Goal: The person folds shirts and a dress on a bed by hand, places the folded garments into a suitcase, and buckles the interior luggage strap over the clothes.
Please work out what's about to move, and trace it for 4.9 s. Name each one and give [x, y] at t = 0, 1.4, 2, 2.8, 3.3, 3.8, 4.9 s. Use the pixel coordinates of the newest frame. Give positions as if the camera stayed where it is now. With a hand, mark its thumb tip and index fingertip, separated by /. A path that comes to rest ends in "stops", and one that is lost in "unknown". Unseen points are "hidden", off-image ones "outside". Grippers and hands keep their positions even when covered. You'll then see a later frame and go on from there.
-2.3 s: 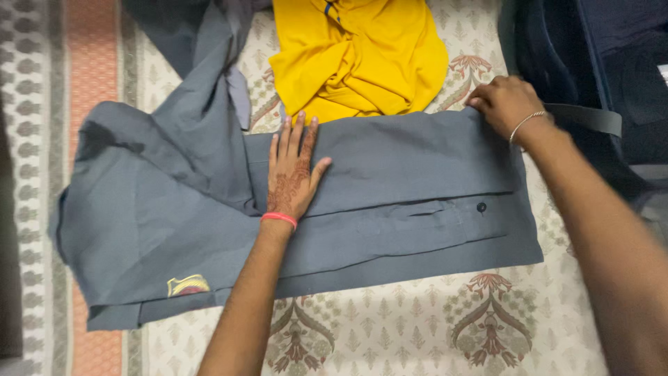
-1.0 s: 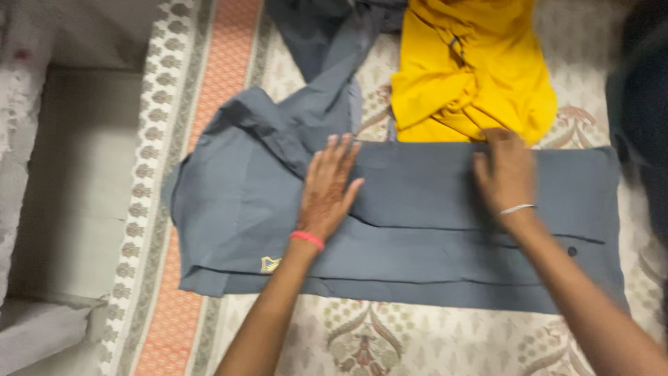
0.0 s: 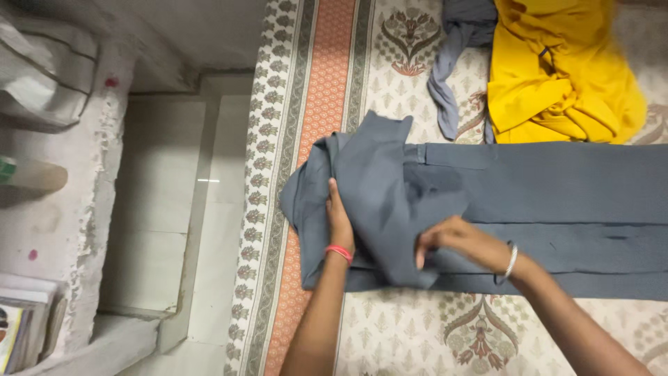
grey button-up uniform shirt: [485, 219] [502, 219] [496, 224] [500, 217] [512, 227] [510, 220] [506, 222]
left hand: [331, 183]/[341, 181] [334, 169]/[327, 165] [325, 154]/[318, 157] [372, 213]/[384, 215] [397, 241]/[385, 223] [394, 241]/[402, 201] [395, 211]/[393, 202]
right hand: [426, 239]/[422, 261] [419, 198]/[424, 175] [398, 226]/[412, 188] [358, 322]/[346, 293] outside [644, 244]/outside [530, 209]/[522, 200]

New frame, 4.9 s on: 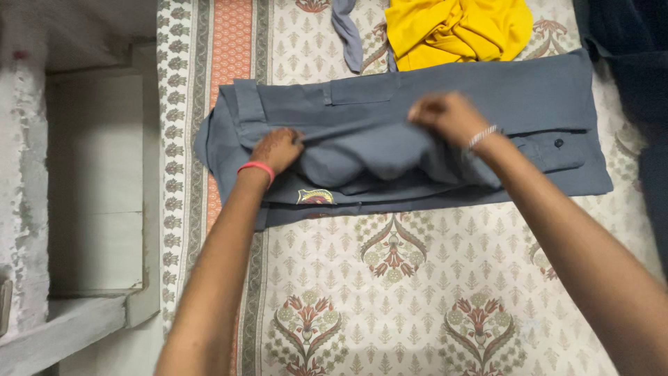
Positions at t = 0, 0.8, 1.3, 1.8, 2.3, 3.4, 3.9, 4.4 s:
grey button-up uniform shirt: [402, 141] [396, 139] [390, 127] [402, 139] [401, 144] [407, 135] [503, 126] [525, 134]
left hand: [298, 145]/[300, 138] [372, 167]/[357, 126] [366, 157]/[355, 116] [260, 153]/[255, 161] [263, 144]/[261, 146] [324, 134]/[297, 85] [651, 103]/[620, 25] outside
right hand: [414, 122]/[413, 117] [566, 114]/[565, 126] [536, 109]/[553, 102] [367, 176]/[372, 169] [341, 206]/[339, 193] [356, 97]/[333, 90] [582, 107]/[577, 85] [639, 105]/[618, 91]

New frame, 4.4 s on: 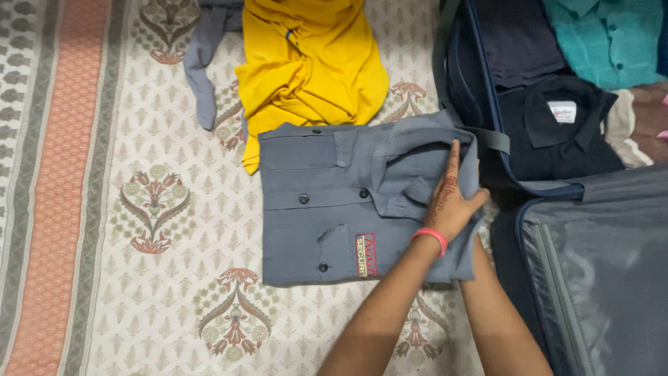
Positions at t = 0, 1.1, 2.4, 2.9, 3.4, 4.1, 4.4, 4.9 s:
grey button-up uniform shirt: [371, 204] [356, 185] [383, 187] [384, 191] [376, 190] [382, 195] [402, 188] [369, 261]
left hand: [483, 193]/[451, 137] [295, 130]/[283, 114] [332, 266]/[343, 227] [315, 265]/[341, 235] [341, 196]/[339, 172] [365, 136]/[355, 132] [335, 132]/[332, 130] [293, 312]/[286, 299]
right hand: [469, 178]/[456, 164] [360, 132]/[366, 120] [465, 248]/[475, 244] [470, 257]/[477, 251] [392, 249]/[385, 251] [391, 251]/[391, 249] [463, 235]/[464, 229] [435, 311]/[433, 300]

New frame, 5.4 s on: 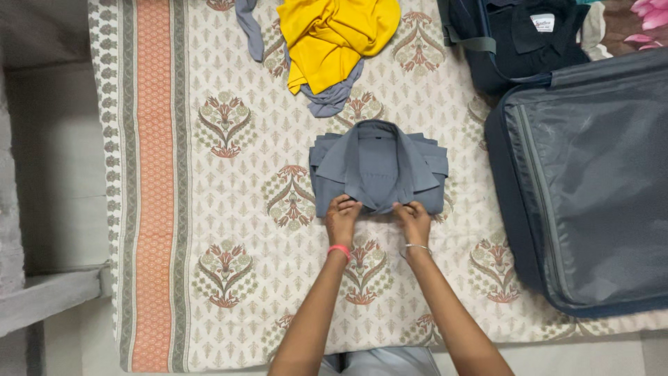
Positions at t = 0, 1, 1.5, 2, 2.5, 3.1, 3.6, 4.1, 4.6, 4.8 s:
grey button-up uniform shirt: [379, 172] [377, 172] [377, 171] [380, 160] [383, 174] [486, 147] [648, 103] outside outside [653, 0]
left hand: [360, 204]/[350, 197] [367, 188]/[378, 178] [343, 200]/[347, 190] [342, 187]/[337, 162] [332, 184]/[330, 173] [408, 165]/[400, 145] [545, 127]/[528, 111] [631, 52]/[616, 40] [598, 39]/[581, 34] [577, 59]/[554, 51]
right hand: [397, 205]/[400, 205] [378, 193]/[383, 192] [394, 197]/[393, 192] [426, 177]/[441, 161] [436, 176]/[436, 181] [546, 148]/[548, 149] outside outside outside outside

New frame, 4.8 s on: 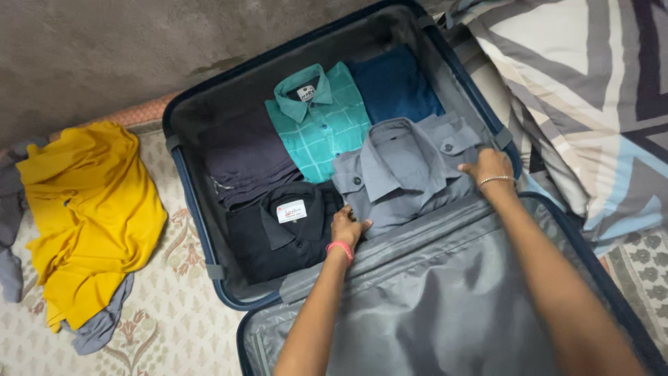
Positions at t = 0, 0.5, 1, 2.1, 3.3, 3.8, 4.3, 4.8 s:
grey button-up uniform shirt: [410, 172] [405, 170] [343, 164] stops
yellow polo T-shirt: [92, 219] [92, 219] [92, 219] [92, 219] [58, 215] [54, 285] [30, 328] [31, 360]
left hand: [369, 221]/[353, 208] [369, 215]/[344, 176] [349, 240]/[337, 211] outside outside outside outside outside
right hand: [459, 167]/[480, 155] [447, 174]/[474, 143] [438, 201]/[460, 170] outside/[64, 372] [83, 355]/[99, 344] outside/[65, 358] outside outside

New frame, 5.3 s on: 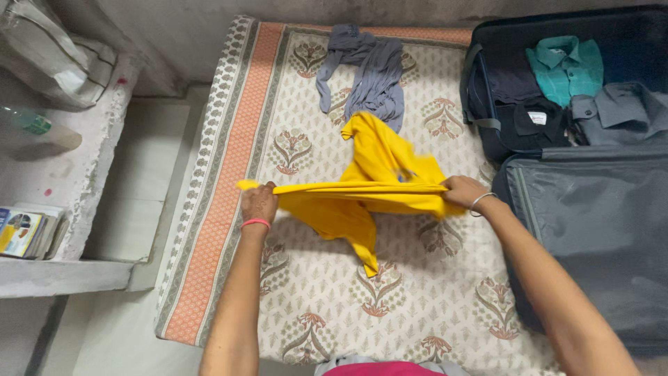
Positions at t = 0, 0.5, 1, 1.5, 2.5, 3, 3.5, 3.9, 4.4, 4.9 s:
yellow polo T-shirt: [365, 190] [406, 208] [389, 190] [404, 213] [358, 171] [351, 174] [341, 149] [326, 141] [335, 154] [336, 156]
left hand: [276, 194]/[276, 189] [330, 237]/[328, 221] [344, 243]/[348, 231] [343, 221]/[334, 223] [264, 254]/[270, 246] [251, 257]/[257, 249] [248, 189]/[241, 178] [270, 230]/[264, 206] [245, 225]/[255, 208] [233, 229]/[243, 213]
right hand: [444, 195]/[438, 188] [498, 211]/[498, 198] [415, 212]/[416, 201] [425, 204]/[424, 209] [467, 248]/[460, 239] [468, 264]/[460, 253] [446, 182]/[442, 170] [359, 226]/[360, 204] [410, 217]/[401, 198] [436, 230]/[426, 214]

